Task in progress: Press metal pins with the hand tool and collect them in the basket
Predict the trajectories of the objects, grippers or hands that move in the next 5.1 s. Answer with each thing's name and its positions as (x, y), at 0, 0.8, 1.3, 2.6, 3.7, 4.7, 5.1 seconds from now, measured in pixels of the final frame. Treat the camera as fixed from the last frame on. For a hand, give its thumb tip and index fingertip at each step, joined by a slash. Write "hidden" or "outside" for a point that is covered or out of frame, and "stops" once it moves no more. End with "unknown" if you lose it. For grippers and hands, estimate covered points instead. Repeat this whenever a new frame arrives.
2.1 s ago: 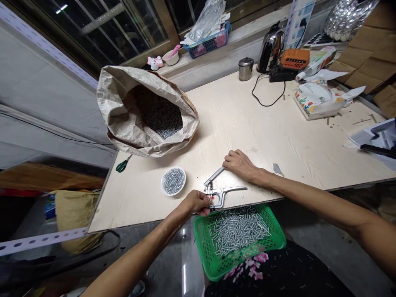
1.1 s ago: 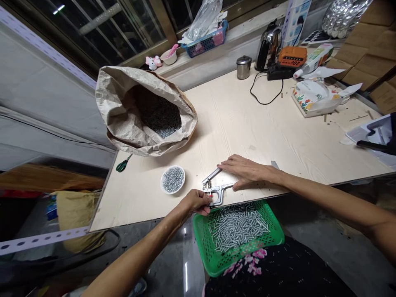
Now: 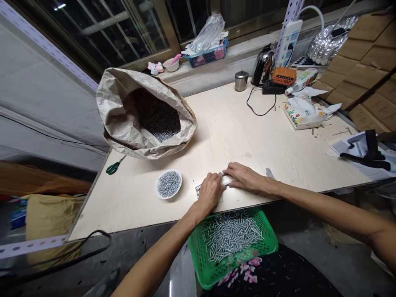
silver hand press pliers: (223, 182) (212, 189) (217, 167) (214, 178) (211, 177) (213, 183) (214, 188)
small metal pin: hidden hidden hidden hidden (205, 185) (208, 191) (208, 198)
left hand: (225, 185)/(224, 179) (202, 197)/(205, 195) (215, 188)/(217, 188) (157, 182)/(164, 180) (204, 185)/(206, 185) (211, 191)/(204, 200) (213, 197)/(204, 204)
right hand: (228, 185)/(224, 177) (225, 181)/(224, 183) (233, 165)/(232, 167) (227, 177)/(226, 178) (222, 174)/(222, 176) (222, 177)/(223, 180) (222, 184)/(223, 185)

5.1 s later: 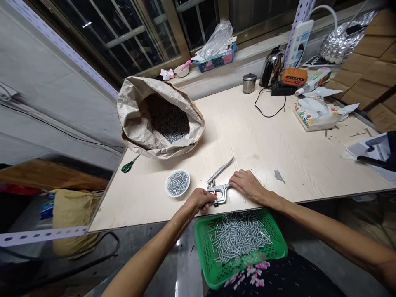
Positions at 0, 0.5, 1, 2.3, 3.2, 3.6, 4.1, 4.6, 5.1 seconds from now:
left hand: (220, 196)/(211, 202) (222, 203)/(214, 209) (220, 203)/(213, 211) (224, 188)/(222, 175) (210, 196)/(211, 196) (211, 192)/(211, 195) (185, 191)/(188, 188) (177, 179)/(180, 180) (207, 192)/(206, 193)
right hand: (230, 184)/(230, 185) (234, 197)/(223, 170) (235, 195)/(230, 178) (238, 183)/(233, 168) (232, 185)/(232, 187) stops

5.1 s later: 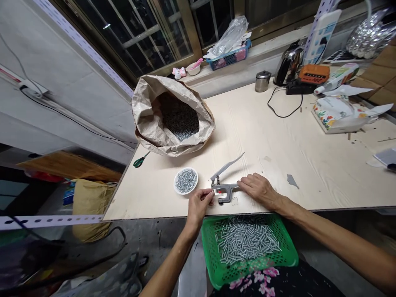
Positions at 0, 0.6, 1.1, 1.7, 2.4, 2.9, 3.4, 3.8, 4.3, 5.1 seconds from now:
silver hand press pliers: (226, 186) (227, 186) (228, 191) (230, 194) (231, 193) (233, 194) (234, 194) (235, 194) (234, 194) (240, 186)
small metal pin: (214, 192) (220, 196) (221, 201) (223, 204) (225, 203) (226, 203) (227, 203) (227, 203) (226, 204) hidden
left hand: (215, 191)/(214, 192) (222, 194)/(219, 198) (226, 201)/(215, 209) (229, 204)/(218, 211) (231, 204)/(220, 210) (230, 205)/(220, 211) (230, 204)/(220, 211) (230, 205)/(222, 210) (228, 201)/(225, 206) (244, 187)/(243, 183)
right hand: (242, 184)/(240, 186) (242, 183)/(240, 185) (240, 186)/(242, 191) (235, 170)/(232, 169) (231, 184)/(227, 173) (246, 195)/(234, 170) (249, 198)/(237, 169) (250, 198)/(241, 173) (250, 196)/(245, 178) (245, 184)/(245, 179)

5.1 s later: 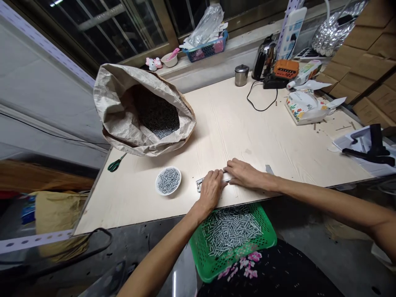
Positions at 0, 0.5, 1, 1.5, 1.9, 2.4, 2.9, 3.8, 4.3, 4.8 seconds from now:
silver hand press pliers: (223, 181) (207, 185) (209, 185) (209, 185) (206, 185) (207, 185) (206, 186) (209, 192) (209, 191) (215, 187)
small metal pin: hidden hidden hidden hidden hidden hidden (198, 194) (202, 202) (202, 202) hidden
left hand: (227, 182)/(226, 178) (235, 194)/(236, 189) (203, 190)/(199, 197) (205, 203)/(205, 204) (170, 181)/(173, 181) (172, 177)/(174, 177) (197, 194)/(199, 198) (207, 202)/(199, 208) (207, 202)/(200, 207) (219, 193)/(217, 176)
right hand: (228, 179)/(228, 174) (222, 162)/(224, 164) (226, 161)/(224, 167) (226, 162)/(225, 167) (224, 167)/(219, 169) (220, 190)/(217, 186) (221, 185)/(220, 188) (220, 190)/(223, 187) (225, 193)/(213, 170) (225, 192)/(217, 176)

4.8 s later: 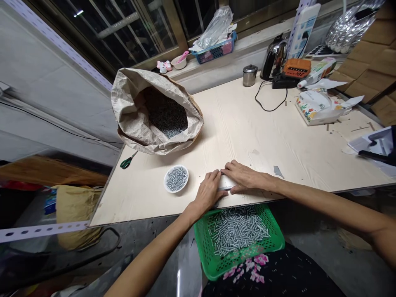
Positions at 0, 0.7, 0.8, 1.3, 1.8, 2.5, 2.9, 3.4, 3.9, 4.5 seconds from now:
silver hand press pliers: (221, 186) (217, 187) (213, 190) (215, 187) (215, 187) (214, 185) (216, 188) (216, 189) (214, 190) (219, 181)
small metal pin: hidden hidden hidden hidden hidden (196, 189) (209, 198) (210, 200) (209, 200) hidden
left hand: (225, 193)/(223, 176) (216, 183)/(214, 173) (205, 185)/(205, 183) (200, 204)/(200, 207) (181, 171)/(181, 176) (196, 187)/(193, 188) (210, 195)/(209, 198) (212, 198)/(210, 205) (207, 196)/(207, 200) (222, 190)/(224, 191)
right hand: (231, 192)/(223, 175) (229, 188)/(222, 171) (229, 187)/(223, 173) (226, 183)/(226, 184) (226, 181)/(225, 183) (225, 181)/(226, 183) (229, 182)/(230, 184) (229, 182)/(231, 186) (220, 191)/(217, 186) (247, 172)/(240, 171)

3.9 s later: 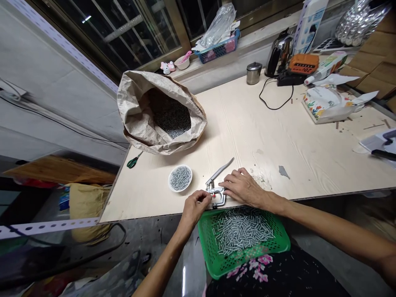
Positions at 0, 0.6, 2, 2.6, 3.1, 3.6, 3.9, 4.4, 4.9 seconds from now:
silver hand press pliers: (218, 190) (223, 181) (221, 191) (220, 190) (219, 190) (220, 190) (220, 190) (228, 185) (226, 181)
left hand: (212, 195)/(211, 199) (226, 190)/(229, 190) (214, 197)/(213, 201) (214, 198)/(212, 204) (214, 199)/(211, 207) unknown
right hand: (225, 190)/(221, 185) (251, 171)/(244, 170) (233, 185)/(236, 189) (229, 176)/(229, 176) (222, 170)/(224, 168) (235, 193)/(225, 167) (234, 190)/(231, 176) (238, 189)/(234, 175) (233, 182)/(231, 174)

